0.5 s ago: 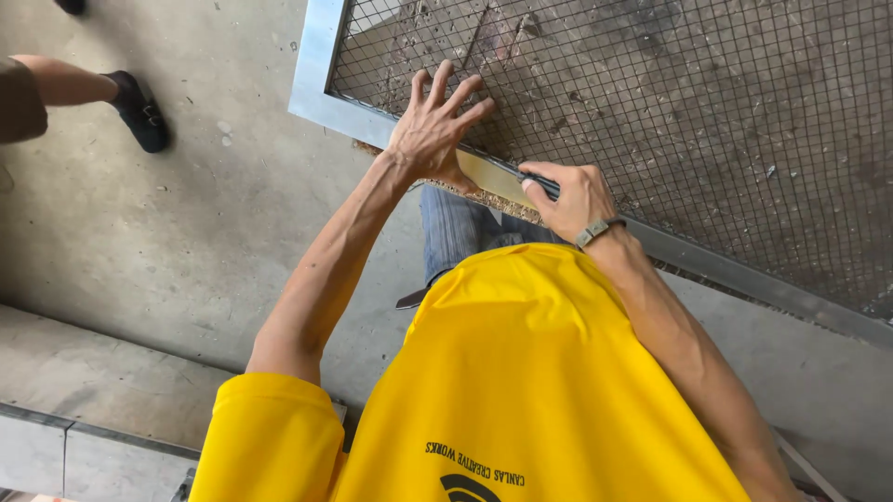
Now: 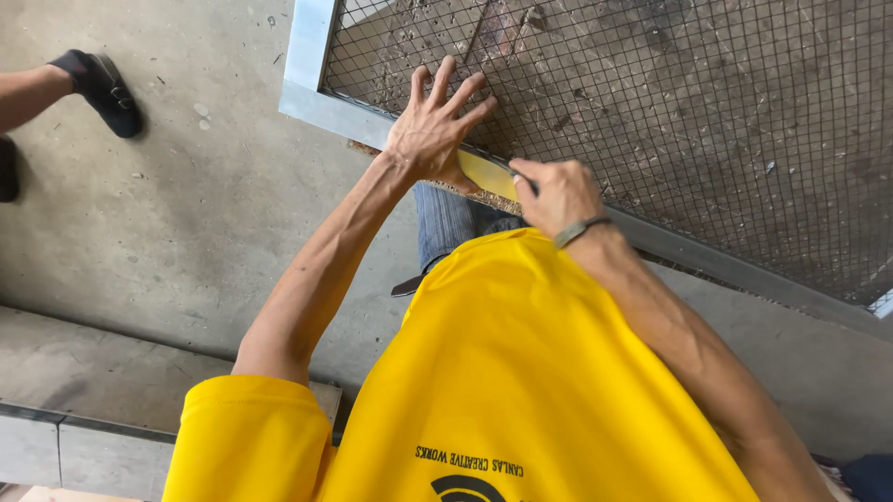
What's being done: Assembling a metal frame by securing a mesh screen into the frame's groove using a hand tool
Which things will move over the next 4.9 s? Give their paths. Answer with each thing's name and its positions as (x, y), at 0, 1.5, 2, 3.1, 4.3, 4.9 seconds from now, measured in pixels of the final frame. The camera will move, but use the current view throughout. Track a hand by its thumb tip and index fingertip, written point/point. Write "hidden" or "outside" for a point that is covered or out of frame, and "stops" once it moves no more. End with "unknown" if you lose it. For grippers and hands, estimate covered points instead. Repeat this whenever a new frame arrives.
slim dark hand tool: (527, 181) (510, 178) (526, 179) (478, 156) (474, 161) (445, 144)
left hand: (477, 200)/(499, 97) (476, 203)/(496, 100) (475, 200)/(495, 98) (453, 187)/(474, 106) (459, 193)/(478, 99) (450, 157)/(478, 99)
right hand: (519, 179)/(512, 163) (503, 172)/(493, 157) (520, 173)/(509, 156) (478, 174)/(474, 159) (486, 164)/(473, 152) (455, 164)/(454, 156)

